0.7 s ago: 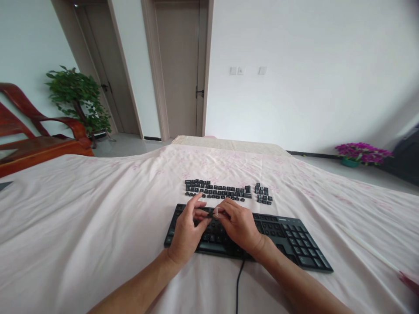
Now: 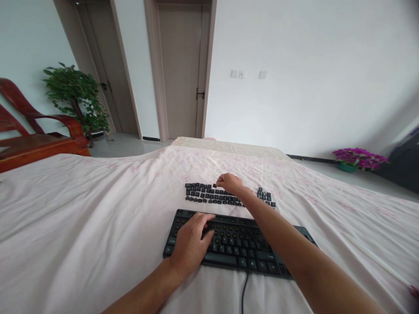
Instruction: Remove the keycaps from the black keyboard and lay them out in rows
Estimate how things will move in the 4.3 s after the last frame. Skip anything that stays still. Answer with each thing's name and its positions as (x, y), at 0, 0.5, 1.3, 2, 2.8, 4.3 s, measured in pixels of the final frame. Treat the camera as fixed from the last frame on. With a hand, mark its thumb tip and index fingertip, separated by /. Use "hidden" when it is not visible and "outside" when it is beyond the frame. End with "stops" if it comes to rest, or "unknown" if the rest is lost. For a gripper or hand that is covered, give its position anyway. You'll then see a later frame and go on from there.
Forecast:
wire keycap puller: hidden hidden hidden (232, 226) (233, 241) (250, 228)
left hand: (209, 232)/(216, 217) (209, 231)/(217, 220) (209, 231)/(217, 222) (211, 236)/(218, 226) (222, 240)/(222, 242) (227, 242)/(227, 239)
right hand: (218, 185)/(219, 185) (217, 186)/(217, 186) (219, 185)/(218, 185) (233, 204)/(229, 218) (225, 232)/(225, 243) (254, 220)/(240, 235)

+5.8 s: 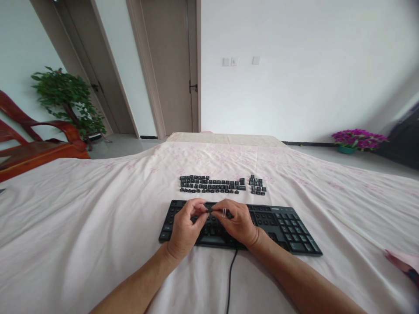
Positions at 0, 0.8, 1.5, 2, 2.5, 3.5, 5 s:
wire keycap puller: (224, 213) (226, 201) (223, 217) (225, 169) (225, 175) (226, 189) (233, 220)
black keycap: (210, 210) (211, 204) (210, 208) (215, 174) (213, 177) stops
left hand: (205, 213)/(204, 203) (211, 209)/(209, 203) (207, 208)/(207, 209) (207, 216)/(212, 216) (207, 217)/(212, 217) (207, 219)/(211, 218) (226, 224)/(225, 227)
right hand: (215, 212)/(213, 210) (212, 201)/(215, 206) (210, 210)/(212, 214) (218, 174)/(219, 175) (215, 176)/(215, 176) (220, 172)/(218, 184) (229, 210)/(227, 227)

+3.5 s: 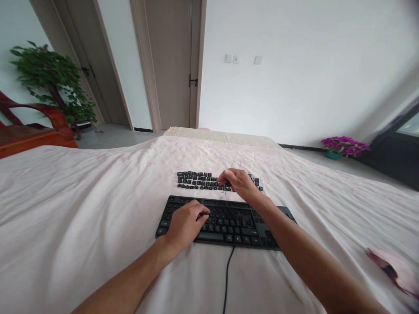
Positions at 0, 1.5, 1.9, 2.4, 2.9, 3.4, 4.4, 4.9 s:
wire keycap puller: (227, 187) (234, 218) (241, 209) (221, 206) (222, 200) (241, 200) (233, 182) (232, 185)
black keycap: hidden hidden (228, 215) (216, 209) (214, 206) (228, 191) (224, 187) (214, 174)
left hand: (206, 216)/(210, 214) (225, 221)/(224, 224) (222, 224)/(225, 214) (215, 212)/(214, 198) (214, 209)/(208, 191) (211, 208)/(213, 197) (216, 219)/(223, 219) (217, 218)/(223, 220)
right hand: (222, 169)/(219, 181) (231, 207)/(227, 224) (239, 207)/(229, 218) (220, 208)/(217, 209) (218, 208)/(217, 209) (230, 193)/(232, 194) (226, 187)/(224, 189) (219, 173)/(217, 173)

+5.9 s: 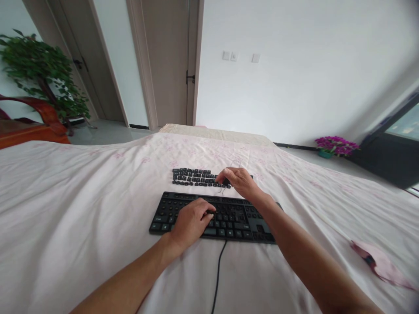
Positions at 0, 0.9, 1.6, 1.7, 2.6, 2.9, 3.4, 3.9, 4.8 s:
wire keycap puller: (223, 188) (224, 214) (236, 212) (242, 209) (222, 195) (228, 171) hidden hidden (232, 206)
black keycap: hidden hidden hidden (227, 216) (212, 203) (218, 175) (214, 171) stops
left hand: (211, 216)/(215, 212) (218, 221)/(217, 218) (224, 217)/(224, 218) (223, 219)/(225, 212) (214, 206)/(210, 189) (203, 203)/(208, 197) (200, 204)/(206, 201) (200, 203)/(206, 201) (204, 212)/(209, 203)
right hand: (221, 169)/(216, 181) (216, 209)/(216, 219) (233, 203)/(228, 220) (236, 202)/(228, 216) (218, 203)/(215, 204) (223, 177)/(221, 176) (217, 170)/(216, 169) (216, 172)/(215, 171) (230, 193)/(225, 201)

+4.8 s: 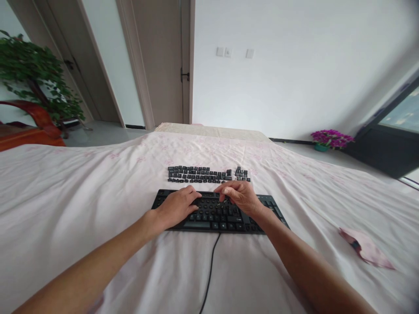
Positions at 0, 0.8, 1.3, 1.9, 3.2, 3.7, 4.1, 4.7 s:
wire keycap puller: (223, 199) (222, 206) (238, 202) (224, 185) (219, 187) (219, 189) (215, 195) (211, 202)
black keycap: hidden hidden hidden (220, 190) (208, 190) (206, 188) stops
left hand: (198, 206)/(203, 198) (219, 213)/(214, 213) (224, 209)/(223, 213) (217, 213)/(221, 209) (206, 187)/(209, 188) (203, 186)/(207, 186) stops
right hand: (221, 187)/(217, 195) (213, 202)/(213, 210) (228, 195)/(225, 212) (223, 188)/(219, 192) (214, 196)/(209, 191) (214, 194)/(208, 189) (218, 193)/(207, 185) (215, 196)/(206, 186)

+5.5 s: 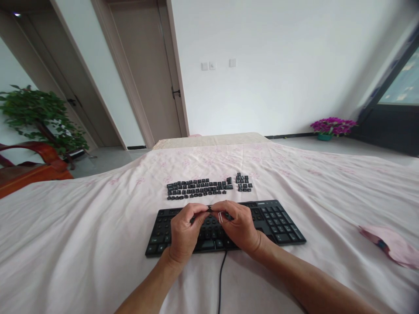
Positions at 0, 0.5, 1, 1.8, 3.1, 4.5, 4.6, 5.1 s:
wire keycap puller: (220, 217) (225, 214) (222, 191) hidden (233, 224) (241, 212) (242, 212) (225, 203)
black keycap: (209, 208) (210, 209) (214, 197) (211, 179) (209, 183) stops
left hand: (208, 213)/(207, 210) (208, 212)/(206, 210) (210, 211)/(210, 207) (210, 217)/(216, 216) (220, 230)/(223, 223) (232, 225)/(231, 226) (230, 226)/(231, 222) (221, 229)/(227, 223)
right hand: (218, 211)/(211, 211) (217, 211)/(214, 212) (218, 195)/(217, 195) (214, 179)/(213, 178) (228, 210)/(226, 219) (235, 205)/(236, 225) (237, 204)/(236, 225) (224, 206)/(224, 214)

